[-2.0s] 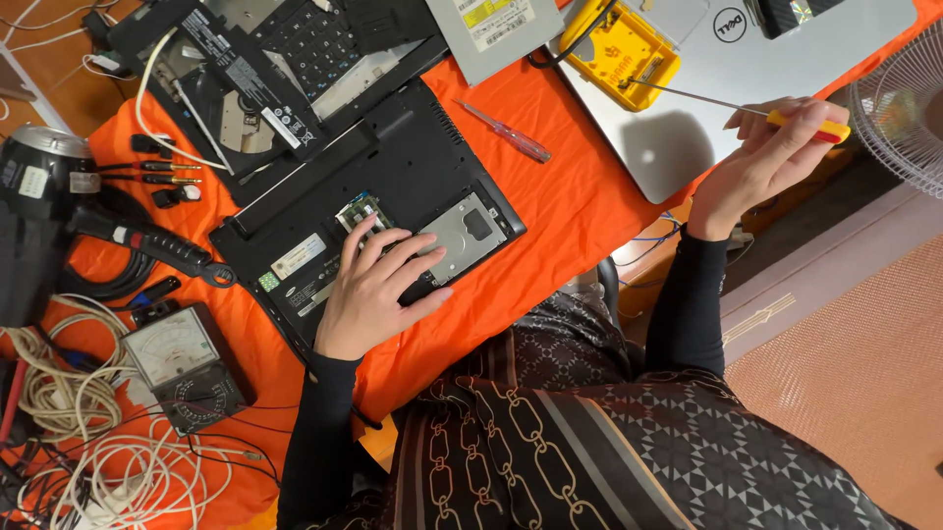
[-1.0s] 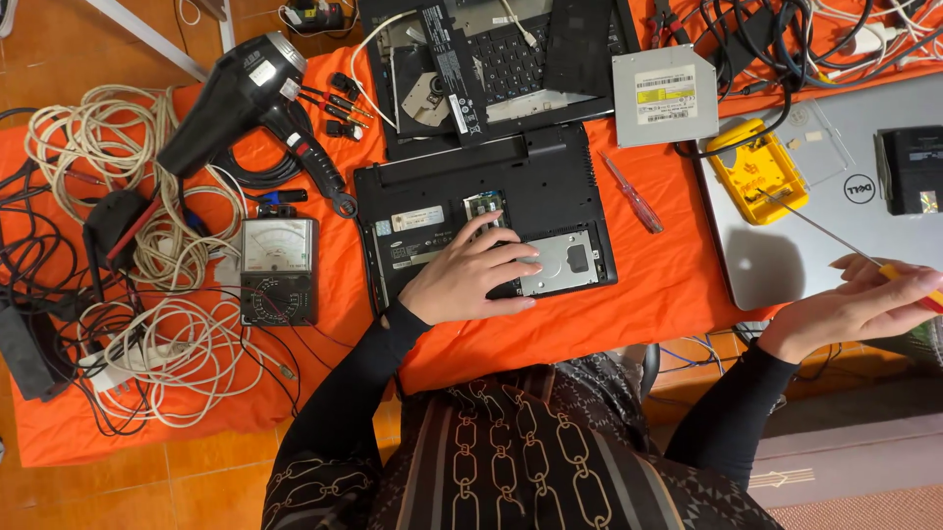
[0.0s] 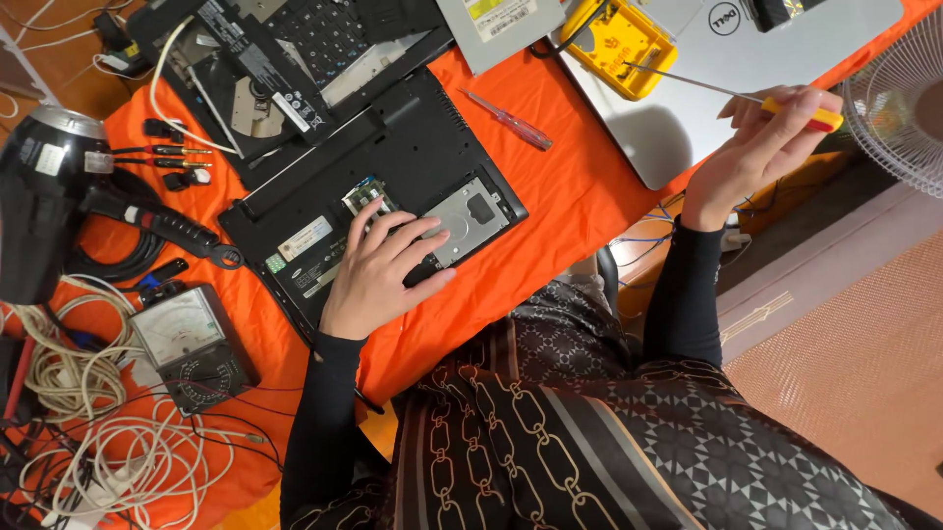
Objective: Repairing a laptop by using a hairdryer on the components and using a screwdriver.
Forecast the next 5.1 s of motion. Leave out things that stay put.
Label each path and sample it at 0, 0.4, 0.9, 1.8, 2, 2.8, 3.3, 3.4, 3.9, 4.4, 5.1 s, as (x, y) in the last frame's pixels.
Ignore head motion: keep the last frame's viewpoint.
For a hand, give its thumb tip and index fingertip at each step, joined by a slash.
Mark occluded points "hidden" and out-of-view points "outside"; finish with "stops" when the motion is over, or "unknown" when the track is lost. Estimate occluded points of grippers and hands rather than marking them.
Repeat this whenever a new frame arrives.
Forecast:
long screwdriver with yellow and red handle: (757, 102) (695, 98) (598, 100) (530, 51) (531, 51) (528, 48) (523, 49) (521, 50) (525, 48) (521, 48) (507, 62)
left hand: (449, 272)/(442, 238) (449, 273)/(441, 241) (399, 219)/(389, 221) (341, 200)/(339, 190) (353, 174)/(344, 164) (371, 159)/(362, 152) (384, 165)/(368, 150) (384, 166)/(368, 149) (392, 171)/(372, 149) (396, 167)/(379, 153) (403, 171)/(388, 164)
right hand: (809, 105)/(790, 104) (757, 90)/(721, 103) (656, 87)/(630, 91) (572, 6)/(558, 34) (571, 4)/(556, 37) (565, 2)/(552, 30) (558, 5)/(547, 25) (556, 6)/(544, 27) (562, 4)/(549, 21) (557, 6)/(548, 29) (538, 21)/(532, 41)

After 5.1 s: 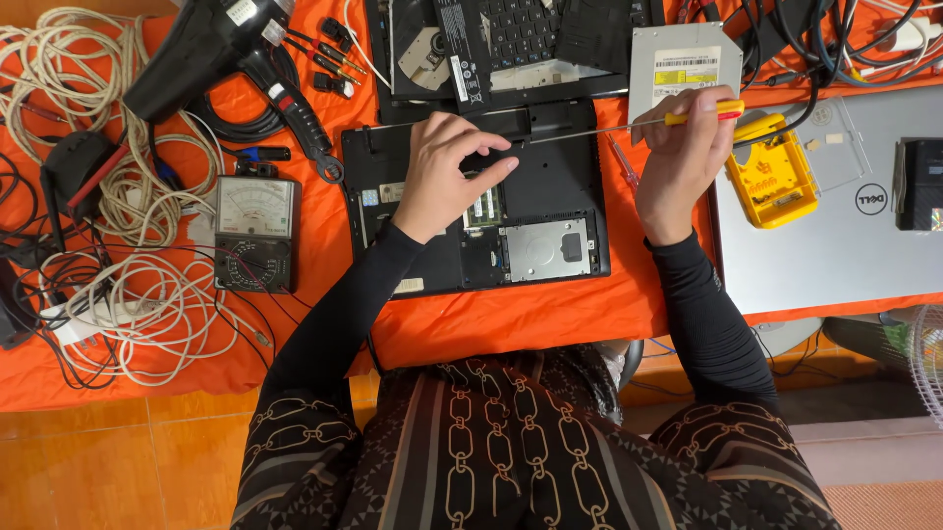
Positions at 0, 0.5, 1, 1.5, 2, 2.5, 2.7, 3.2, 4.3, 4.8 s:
right hand: (709, 101)/(691, 115) (703, 100)/(689, 113) (704, 101)/(689, 112) (707, 102)/(694, 111) (709, 102)/(695, 113) (707, 100)/(690, 114) (707, 102)/(688, 119) (705, 106)/(687, 125) stops

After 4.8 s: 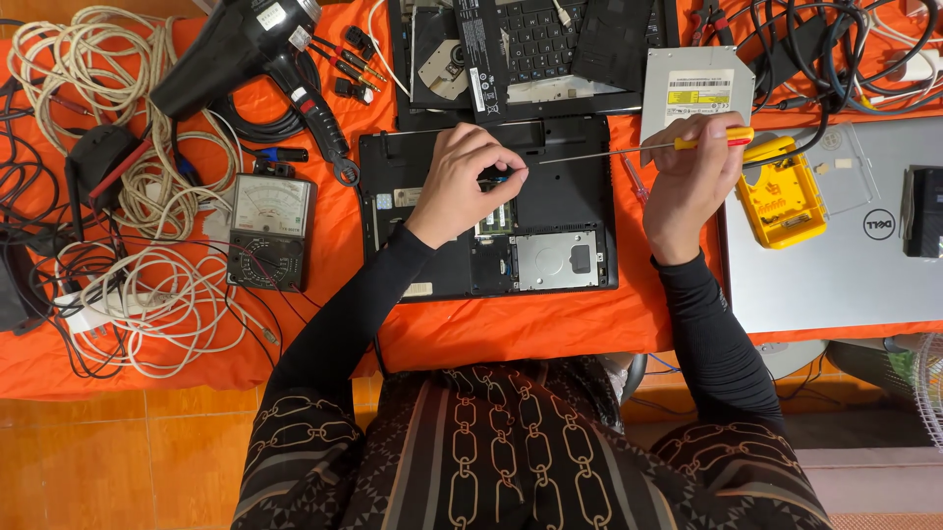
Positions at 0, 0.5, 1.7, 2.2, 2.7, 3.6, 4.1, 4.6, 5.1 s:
long screwdriver with yellow and red handle: (669, 146) (669, 145) (682, 132) (790, 258) (723, 287) (701, 278) (687, 267) (692, 270) (696, 264)
left hand: (521, 176)/(515, 172) (519, 175)/(512, 172) (530, 173)/(524, 144) (492, 148)/(508, 147) (458, 147)/(497, 140) (440, 136)/(498, 137) (453, 118)/(506, 126) (456, 115)/(504, 124) (439, 108)/(502, 119)
right hand: (718, 125)/(698, 144) (720, 124)/(697, 142) (736, 113)/(715, 119) (860, 253)/(843, 246) (764, 293)/(763, 284) (716, 271)/(720, 275) (686, 255)/(742, 225) (727, 264)/(751, 236) (743, 265)/(748, 237)

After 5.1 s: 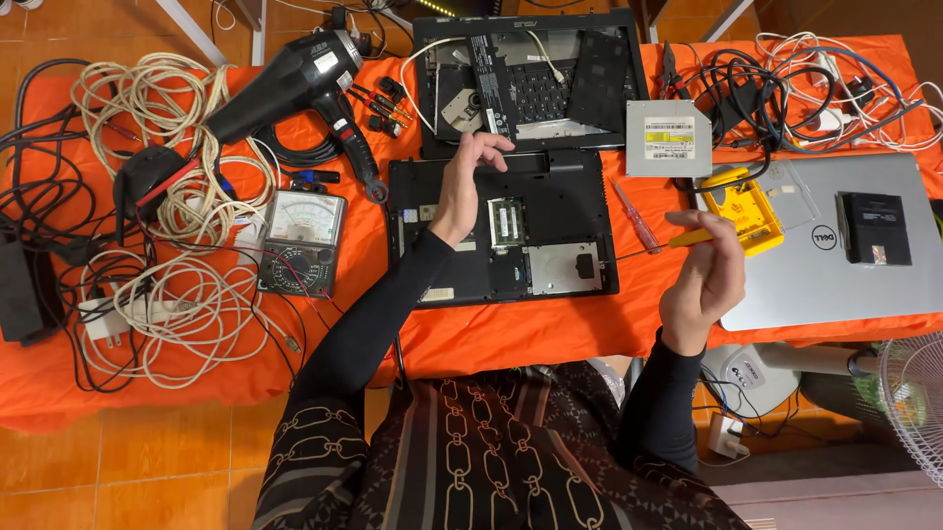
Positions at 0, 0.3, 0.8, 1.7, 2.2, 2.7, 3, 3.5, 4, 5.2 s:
left hand: (463, 135)/(507, 152) (433, 131)/(452, 136) (419, 183)/(408, 147) (438, 229)/(424, 179) stops
right hand: (703, 241)/(703, 217) (684, 243)/(694, 225) (703, 244)/(710, 222) (696, 248)/(716, 232) (691, 250)/(723, 230) (688, 258)/(719, 236) (697, 258)/(718, 236) (682, 260)/(712, 240) stops

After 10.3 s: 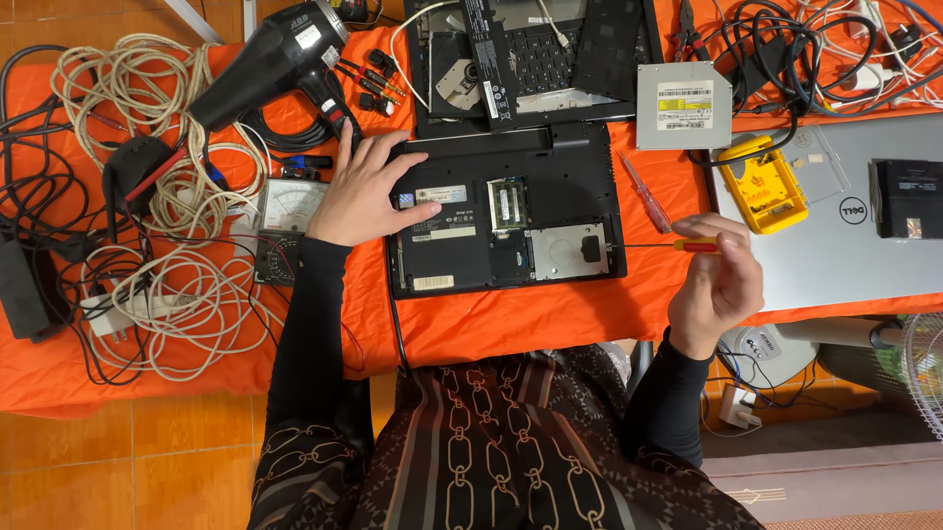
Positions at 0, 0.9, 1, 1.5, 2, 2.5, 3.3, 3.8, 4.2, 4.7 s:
right hand: (699, 248)/(720, 231) (685, 257)/(715, 242) (685, 258)/(718, 242) (697, 251)/(719, 237) (700, 251)/(720, 234) (692, 247)/(716, 229) (679, 252)/(706, 241) (689, 248)/(715, 235) (695, 252)/(715, 237) (684, 256)/(713, 239)

